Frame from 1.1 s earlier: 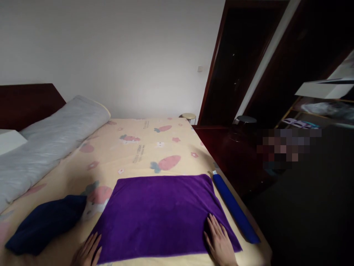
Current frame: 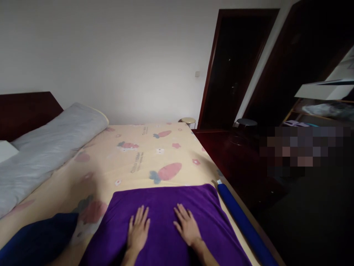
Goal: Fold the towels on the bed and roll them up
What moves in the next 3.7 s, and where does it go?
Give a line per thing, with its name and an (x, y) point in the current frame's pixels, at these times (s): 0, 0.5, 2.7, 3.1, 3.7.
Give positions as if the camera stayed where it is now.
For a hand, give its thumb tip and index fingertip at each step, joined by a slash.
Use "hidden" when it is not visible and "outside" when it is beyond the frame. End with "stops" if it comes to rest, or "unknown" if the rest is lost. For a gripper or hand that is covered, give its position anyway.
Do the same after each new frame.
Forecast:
purple towel: (164, 229) (164, 229) (165, 223) (166, 222) (165, 217)
left hand: (145, 221)/(146, 209) (152, 209)/(153, 197) unknown
right hand: (177, 221)/(175, 208) (170, 210)/(169, 199) (209, 183)/(206, 183) (210, 180)/(208, 177) (204, 190)/(208, 183)

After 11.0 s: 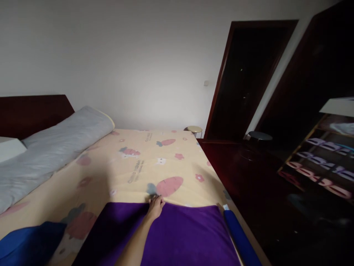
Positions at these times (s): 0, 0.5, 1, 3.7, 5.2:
purple towel: (159, 239) (166, 251) outside (160, 248) (161, 244)
left hand: (163, 202)/(164, 203) (113, 178)/(113, 180) outside outside outside/(155, 265)

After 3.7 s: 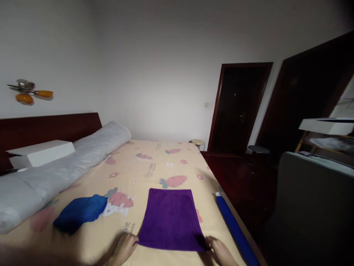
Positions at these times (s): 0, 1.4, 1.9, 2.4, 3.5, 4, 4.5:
left hand: (136, 245)/(140, 247) (166, 242)/(168, 227) (163, 233)/(167, 221) (159, 223)/(162, 211) (156, 202)/(156, 193) (159, 212)/(160, 201) (142, 250)/(147, 236)

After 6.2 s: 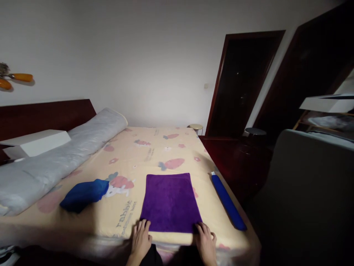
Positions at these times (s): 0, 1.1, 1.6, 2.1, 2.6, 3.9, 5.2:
left hand: (145, 234)/(149, 222) (138, 216)/(140, 217) (140, 218)/(145, 218) (149, 215)/(145, 212) (160, 222)/(163, 210) (163, 228)/(166, 214) (139, 226)/(147, 226)
right hand: (201, 235)/(195, 223) (201, 213)/(201, 215) (201, 215)/(203, 215) (197, 219)/(198, 216) (167, 230)/(167, 217) (171, 226)/(170, 214) (198, 228)/(191, 222)

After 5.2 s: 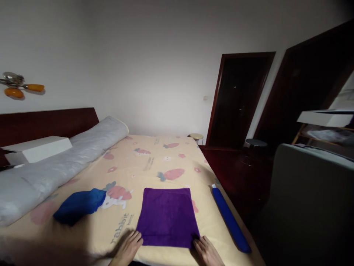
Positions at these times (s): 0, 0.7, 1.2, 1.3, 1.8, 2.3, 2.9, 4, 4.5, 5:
left hand: (133, 246)/(142, 245) (150, 244)/(153, 235) (144, 252)/(145, 242) (145, 255)/(148, 241) (149, 255)/(149, 243) (146, 251)/(145, 243) (162, 259)/(168, 238) (137, 244)/(141, 240) (134, 234)/(135, 229) (152, 243)/(155, 227)
right hand: (198, 251)/(191, 244) (176, 253)/(172, 240) (189, 253)/(187, 242) (194, 255)/(190, 242) (199, 256)/(194, 246) (204, 255)/(206, 255) (170, 256)/(168, 238) (199, 244)/(194, 240) (177, 240)/(177, 224) (178, 245)/(180, 230)

